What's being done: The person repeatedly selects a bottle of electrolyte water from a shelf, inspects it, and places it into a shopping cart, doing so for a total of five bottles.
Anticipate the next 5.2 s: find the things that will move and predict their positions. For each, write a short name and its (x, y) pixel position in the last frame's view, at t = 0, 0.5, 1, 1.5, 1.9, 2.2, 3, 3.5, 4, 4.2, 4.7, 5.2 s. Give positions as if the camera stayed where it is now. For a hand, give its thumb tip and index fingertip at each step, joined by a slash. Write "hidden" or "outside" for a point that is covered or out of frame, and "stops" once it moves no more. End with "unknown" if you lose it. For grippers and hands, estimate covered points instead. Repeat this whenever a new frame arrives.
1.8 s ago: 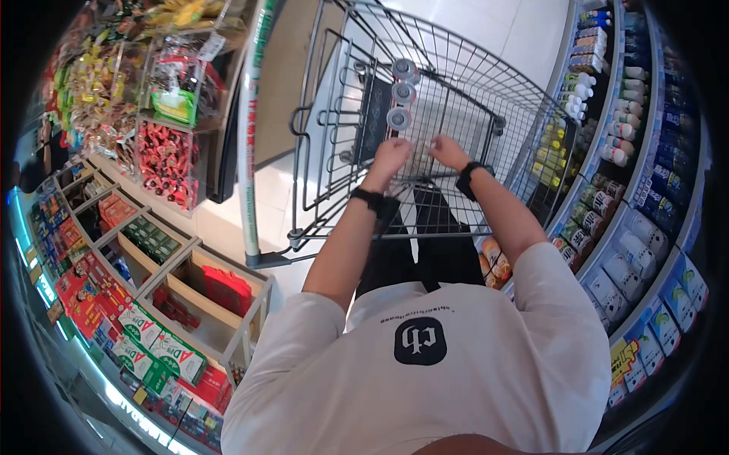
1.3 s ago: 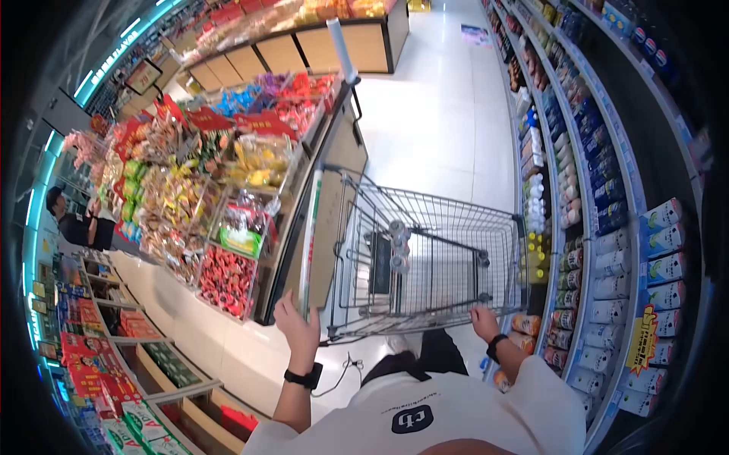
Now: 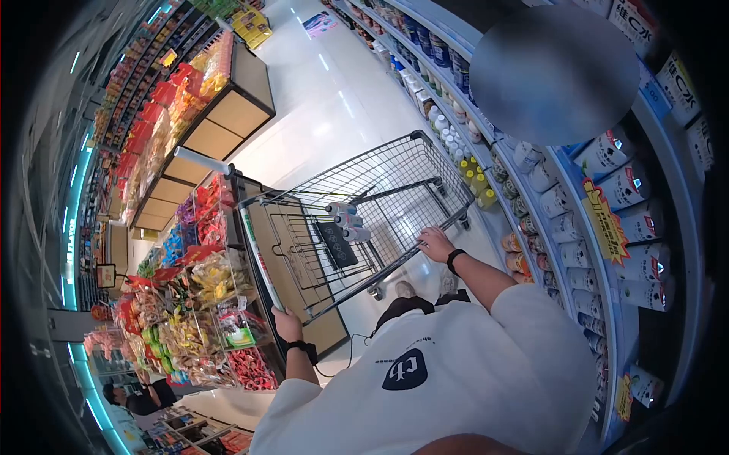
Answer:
metal wire shopping cart: (359, 225) (357, 209) (364, 210) (371, 231) (381, 221) stops
white-label lime electrolyte water bottle: (644, 293) (644, 293) (644, 293) (644, 293) (644, 293) (644, 293) (655, 301) (647, 325) (623, 334) (613, 332) (608, 334) (610, 340)
left hand: (287, 308)/(275, 307) (352, 263)/(349, 253) (378, 262)/(367, 260) (390, 265)/(388, 250) (515, 292)/(519, 280) (615, 340)/(640, 309) (642, 316)/(663, 298) (629, 340)/(659, 320) (600, 367)/(622, 330) (598, 363)/(610, 335) (607, 350)/(600, 348) (607, 354)/(599, 350)
right hand: (421, 248)/(419, 240) (440, 254)/(436, 246) (483, 358)/(481, 361) (498, 368)/(496, 368) (558, 377)/(560, 370) (607, 377)/(613, 363) (643, 311)/(670, 302) (633, 337)/(665, 340) (626, 360)/(655, 348) (623, 360)/(637, 340) (610, 368)/(614, 342) (610, 378)/(616, 353)

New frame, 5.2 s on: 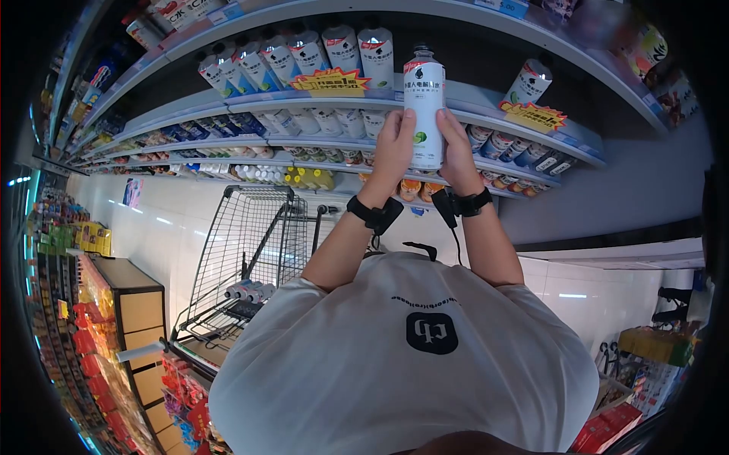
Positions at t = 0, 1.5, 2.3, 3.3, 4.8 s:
white-label lime electrolyte water bottle: (424, 109) (429, 108) (429, 113) (245, 222) (199, 299)
left hand: (408, 111)/(415, 121) (431, 119)/(423, 99) (427, 124)/(425, 108) (234, 242)/(231, 223) (208, 297)/(194, 299)
right hand: (440, 111)/(425, 102) (441, 110)/(435, 93) (452, 115)/(452, 91) (235, 224)/(233, 202) (183, 304)/(177, 299)

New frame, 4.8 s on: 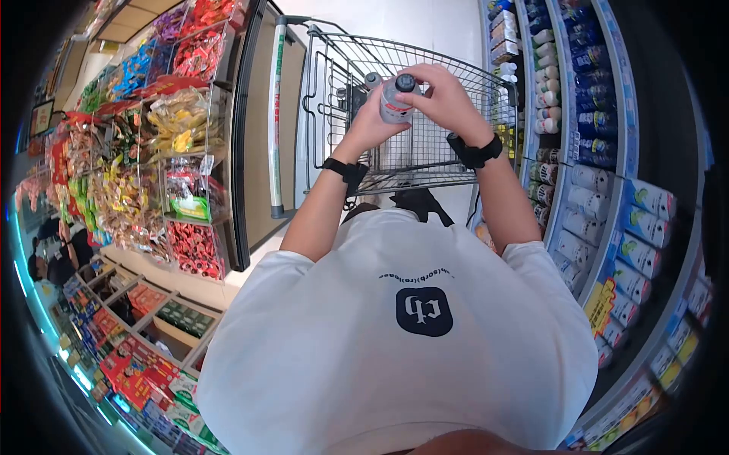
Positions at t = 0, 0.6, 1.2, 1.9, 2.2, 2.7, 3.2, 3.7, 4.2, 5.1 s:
white-label lime electrolyte water bottle: (398, 99) (379, 136) stops
left hand: (410, 126)/(395, 87) (377, 144)/(376, 133) (375, 137)/(374, 129) (360, 155)/(357, 148) (351, 193)/(351, 187) (322, 271)/(324, 269) (348, 304)/(350, 307) (358, 315)/(360, 317) (357, 279)/(358, 283) (399, 223)/(406, 215)
right hand: (403, 98)/(404, 78) (378, 135)/(373, 124) (376, 137)/(371, 127) (424, 149)/(425, 148) (443, 152)/(443, 152) (441, 189)/(442, 178) (444, 190)/(448, 175) (464, 225)/(467, 226) (479, 259)/(480, 259) (449, 304)/(445, 306)

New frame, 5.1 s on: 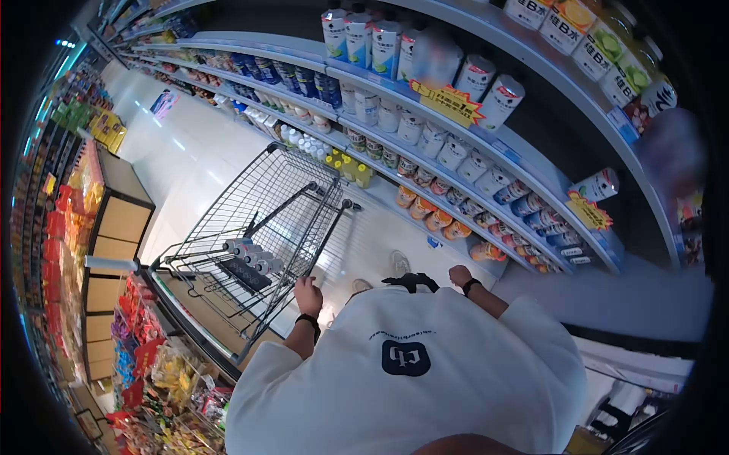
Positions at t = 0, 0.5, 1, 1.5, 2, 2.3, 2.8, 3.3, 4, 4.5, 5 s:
metal wire shopping cart: (256, 239) (257, 235) (258, 232) (256, 217) (254, 208) (248, 162) stops
blue-and-white coconut electrolyte water bottle: (473, 77) (473, 77) (473, 77) (473, 77) (473, 77) (473, 77) (472, 73) (476, 74) (477, 72) (448, 122) (437, 119)
left hand: (316, 288)/(314, 279) (299, 269)/(288, 259) (291, 264)/(289, 264) (281, 248)/(280, 253) (284, 232)/(275, 227) (347, 142)/(350, 135) (460, 57)/(474, 48) (474, 79)/(483, 56) (476, 101)/(474, 57) (452, 132)/(443, 112) (413, 103)/(428, 111)
right hand: (448, 274)/(450, 279) (446, 285)/(447, 289) (446, 272)/(447, 275) (450, 265)/(449, 270) (482, 199)/(483, 195) (517, 129)/(514, 122) (477, 65)/(486, 55) (480, 72)/(493, 66) (487, 61)/(500, 38) (462, 121)/(452, 112) (451, 122)/(434, 117)

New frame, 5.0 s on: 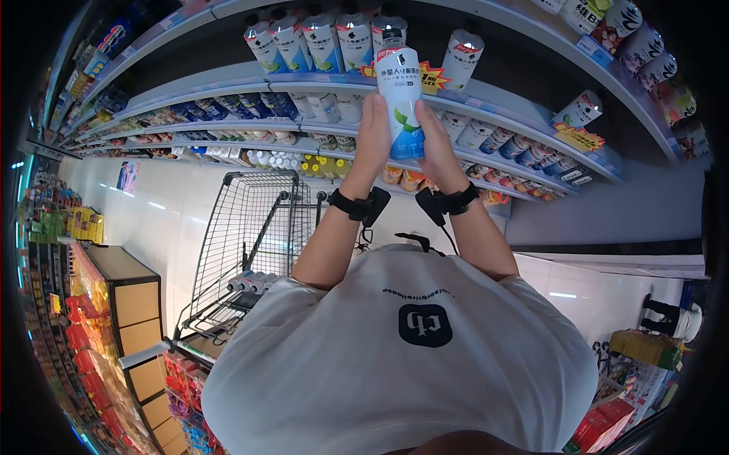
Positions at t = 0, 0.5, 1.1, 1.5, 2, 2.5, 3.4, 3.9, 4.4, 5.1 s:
blue-and-white coconut electrolyte water bottle: (401, 98) (401, 90) (401, 96) (400, 92) (404, 95) (398, 98) (285, 161) (221, 224) (209, 268) (199, 284)
left hand: (375, 96)/(392, 96) (378, 90)/(387, 83) (396, 101)/(396, 97) (402, 103)/(388, 87) (399, 102)/(399, 88) (396, 103)/(401, 95) (273, 186)/(262, 171) (207, 261)/(202, 239) (203, 307)/(196, 282) (202, 297)/(185, 291)
right hand: (422, 101)/(401, 101) (428, 94)/(404, 92) (426, 99)/(407, 91) (426, 97)/(420, 78) (427, 100)/(431, 68) (432, 100)/(422, 76) (291, 162)/(276, 136) (211, 246)/(195, 215) (194, 296)/(189, 284) (177, 298)/(170, 282)

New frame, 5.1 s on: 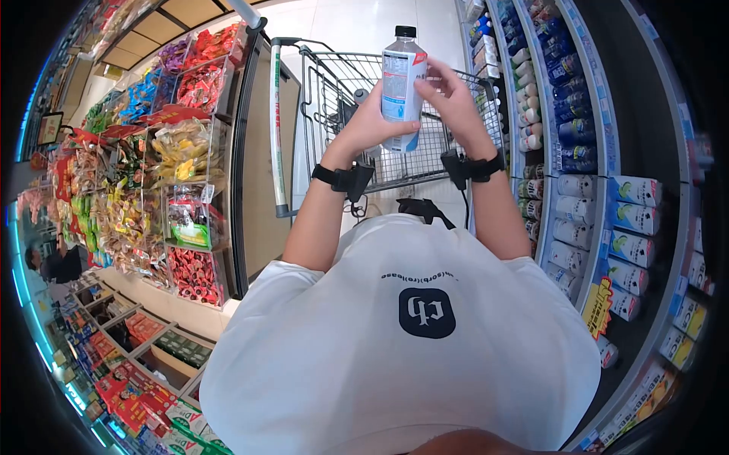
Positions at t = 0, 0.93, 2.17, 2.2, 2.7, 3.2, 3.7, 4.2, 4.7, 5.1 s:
metal wire shopping cart: (376, 119) (376, 119) (376, 119) (376, 119) (355, 135) (390, 139) (439, 160) (529, 220) stops
blue-and-white coconut electrolyte water bottle: (402, 91) (380, 155) (372, 163) (372, 164) (373, 159) (373, 159) (373, 159) hidden hidden hidden
left hand: (420, 129)/(405, 85) (376, 153)/(379, 148) (359, 152)/(362, 151) (359, 150)/(362, 150) (346, 165)/(345, 165) (349, 196)/(349, 197) (401, 194)/(400, 187) (534, 238)/(532, 231) (626, 317)/(639, 302) (620, 306)/(632, 299)
right hand: (412, 87)/(418, 62) (379, 148)/(372, 139) (375, 158)/(367, 150) (380, 156)/(373, 149) (450, 137)/(447, 135) (464, 288)/(464, 292) (466, 305)/(462, 307) (527, 317)/(528, 312) (616, 341)/(620, 333) (622, 310)/(634, 317)

